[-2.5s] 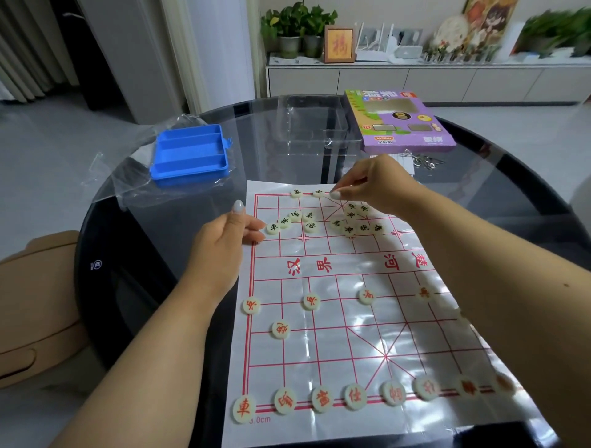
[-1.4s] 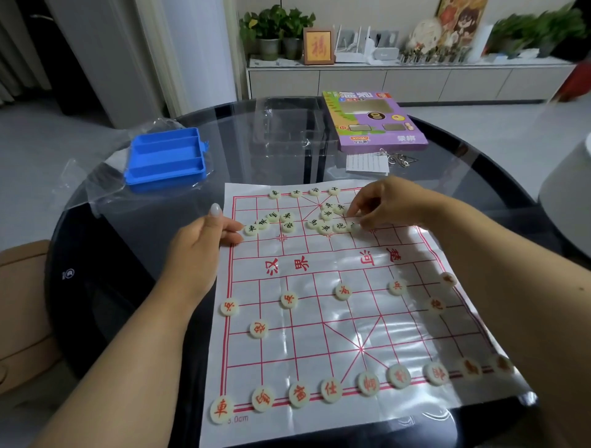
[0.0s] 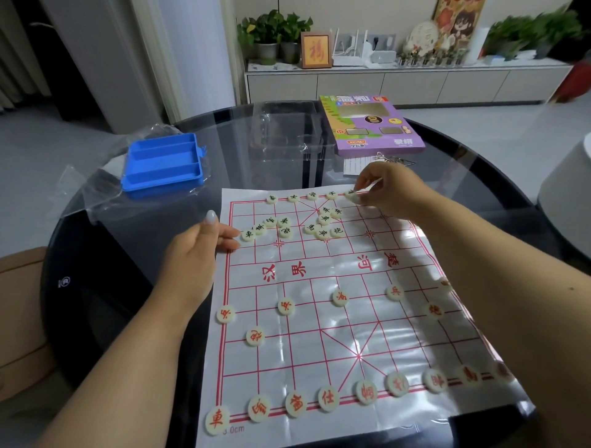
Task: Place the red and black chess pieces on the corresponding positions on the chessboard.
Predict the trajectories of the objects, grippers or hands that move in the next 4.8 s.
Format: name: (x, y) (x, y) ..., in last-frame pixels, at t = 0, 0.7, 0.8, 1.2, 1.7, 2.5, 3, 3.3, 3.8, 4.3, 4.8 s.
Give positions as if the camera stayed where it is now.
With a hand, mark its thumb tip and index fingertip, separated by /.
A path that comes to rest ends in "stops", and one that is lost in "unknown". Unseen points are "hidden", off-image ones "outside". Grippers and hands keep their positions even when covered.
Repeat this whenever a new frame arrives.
round chess piece with black character (horse): (310, 228) (310, 228) (310, 228) (310, 227) (372, 187) (368, 190) stops
round chess piece with black character (horse): (270, 222) (270, 222) (270, 222) (270, 222) (270, 222) (270, 222) (270, 222) (270, 219) (254, 200) stops
right hand: (350, 197)/(357, 190) (338, 234)/(330, 224) (331, 234)/(326, 220) (303, 231)/(310, 222) (373, 189)/(370, 189) (350, 179)/(351, 167) (270, 220)/(267, 209) (272, 219)/(265, 211) (251, 203)/(251, 194) (267, 199)/(263, 189) (262, 234)/(252, 218)

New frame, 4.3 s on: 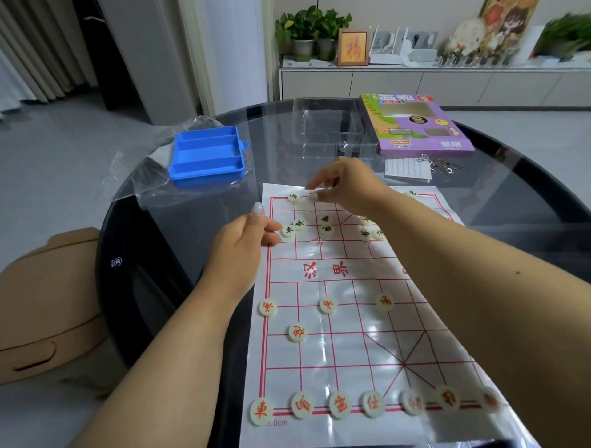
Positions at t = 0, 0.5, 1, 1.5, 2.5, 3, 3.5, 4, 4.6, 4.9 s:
round chess piece with black character (chariot): (288, 230) (288, 230) (286, 203) (275, 196) stops
round chess piece with black character (chariot): (326, 219) (326, 219) (326, 219) (326, 219) (326, 219) (326, 219) (326, 219) (326, 219) (322, 221) (350, 194)
right hand: (309, 196)/(305, 186) (303, 231)/(294, 214) (281, 207)/(278, 194) (272, 194)/(272, 187) (391, 214)/(387, 204) (391, 227)/(382, 211) (393, 226)/(391, 216) (343, 220)/(328, 207) (324, 221)/(308, 214) (349, 196)/(342, 190)

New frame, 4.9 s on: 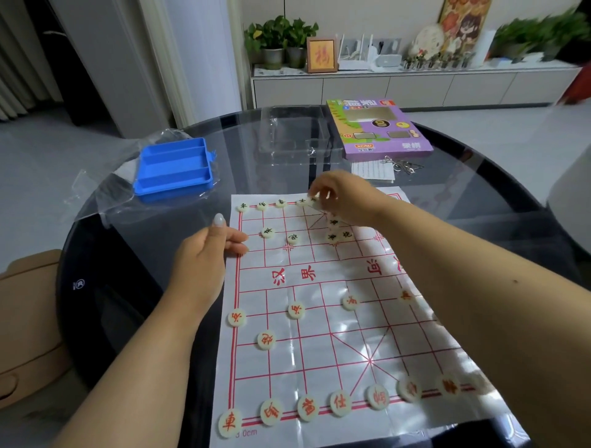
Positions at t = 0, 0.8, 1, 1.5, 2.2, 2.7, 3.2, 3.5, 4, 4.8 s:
round chess piece with black character (chariot): (316, 199) (398, 193) (399, 191) hidden hidden hidden hidden hidden hidden (395, 194)
round chess piece with black character (cannon): (346, 236) (346, 236) (346, 236) (346, 236) (377, 200) (394, 216) (393, 216) (391, 222) stops
round chess piece with black character (cannon): (293, 238) (293, 238) (293, 238) (293, 238) (293, 238) (293, 238) (293, 238) (293, 238) (293, 238) (260, 233)
right hand: (315, 200)/(309, 195) (402, 197)/(394, 191) (400, 197)/(397, 183) (354, 214)/(350, 208) (372, 202)/(370, 193) (398, 220)/(389, 212) (395, 219)/(389, 211) (394, 224)/(386, 215) (321, 227)/(316, 217) (267, 235)/(256, 226)

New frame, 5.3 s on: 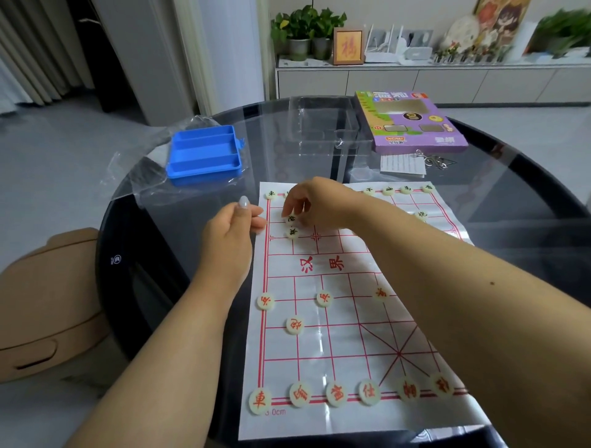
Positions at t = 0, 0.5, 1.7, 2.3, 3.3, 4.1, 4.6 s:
round chess piece with black character (soldier): (293, 233) (292, 234) (268, 237) stops
round chess piece with black character (soldier): hidden hidden (360, 229) (317, 236) stops
round chess piece with black character (soldier): hidden hidden hidden hidden (361, 214) (364, 232) (362, 235)
right hand: (301, 217)/(282, 214) (309, 222)/(286, 221) (366, 232)/(354, 221) (318, 234)/(309, 222) (364, 214)/(358, 207) (369, 233)/(356, 224) (357, 202)/(357, 193)

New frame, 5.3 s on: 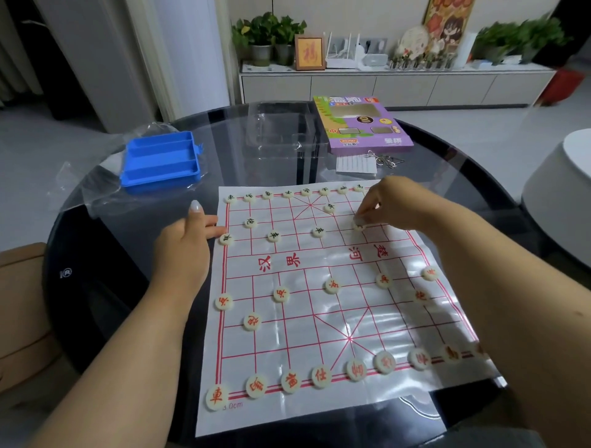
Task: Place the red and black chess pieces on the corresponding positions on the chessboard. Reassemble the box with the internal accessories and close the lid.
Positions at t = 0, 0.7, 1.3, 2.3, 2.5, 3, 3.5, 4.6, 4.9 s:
round chess piece with black character (soldier): (330, 208) (330, 208) (339, 208) (399, 222) stops
blue plastic box with clear hinged lid: (161, 160) (161, 160) (161, 160) (161, 160) (161, 160) (161, 160) (161, 160) (161, 119) (188, 110)
left hand: (195, 200)/(220, 214) (195, 200)/(220, 214) (195, 200)/(221, 216) (197, 202)/(222, 217) (200, 202)/(223, 215) (190, 201)/(211, 208) (176, 175)/(183, 182) (168, 162)/(170, 151) (189, 156)/(187, 133)
right hand: (357, 218)/(354, 213) (337, 204)/(331, 191) (342, 206)/(336, 194) (400, 226)/(393, 219) (400, 227)/(391, 217) (376, 210)/(377, 196) (303, 193)/(305, 186) (199, 128)/(200, 152) (227, 125)/(218, 138)

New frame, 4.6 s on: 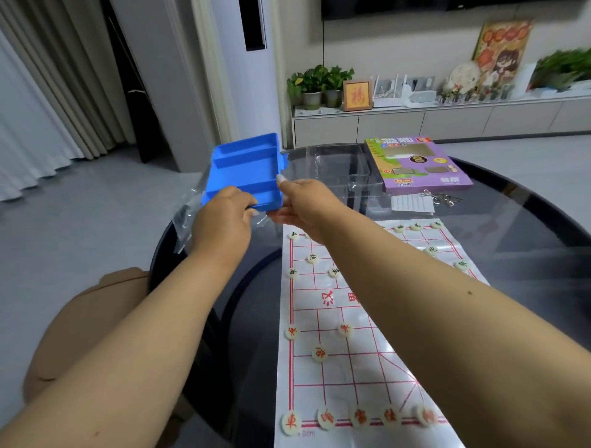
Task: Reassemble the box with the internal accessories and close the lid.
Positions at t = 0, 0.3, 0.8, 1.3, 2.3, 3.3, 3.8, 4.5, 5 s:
blue plastic box with clear hinged lid: (244, 171) (268, 164) (341, 163) (355, 204) (367, 210) (333, 177) (323, 172) (302, 165) (293, 166)
small white instruction leaflet: (413, 203) (413, 203) (413, 203) (413, 203) hidden (407, 202) (383, 186) (350, 166) (335, 172)
left hand: (249, 206)/(250, 197) (271, 203)/(269, 185) (206, 204)/(244, 200) (289, 184)/(313, 182) (339, 216)/(348, 189) (318, 180)/(311, 183) (311, 173)/(301, 177) (290, 167)/(282, 168) (278, 169)/(274, 170)
right hand: (276, 179)/(274, 196) (301, 177)/(291, 187) (382, 180)/(375, 179) (410, 206)/(400, 201) (404, 180)/(395, 186) (407, 204)/(431, 201) unknown

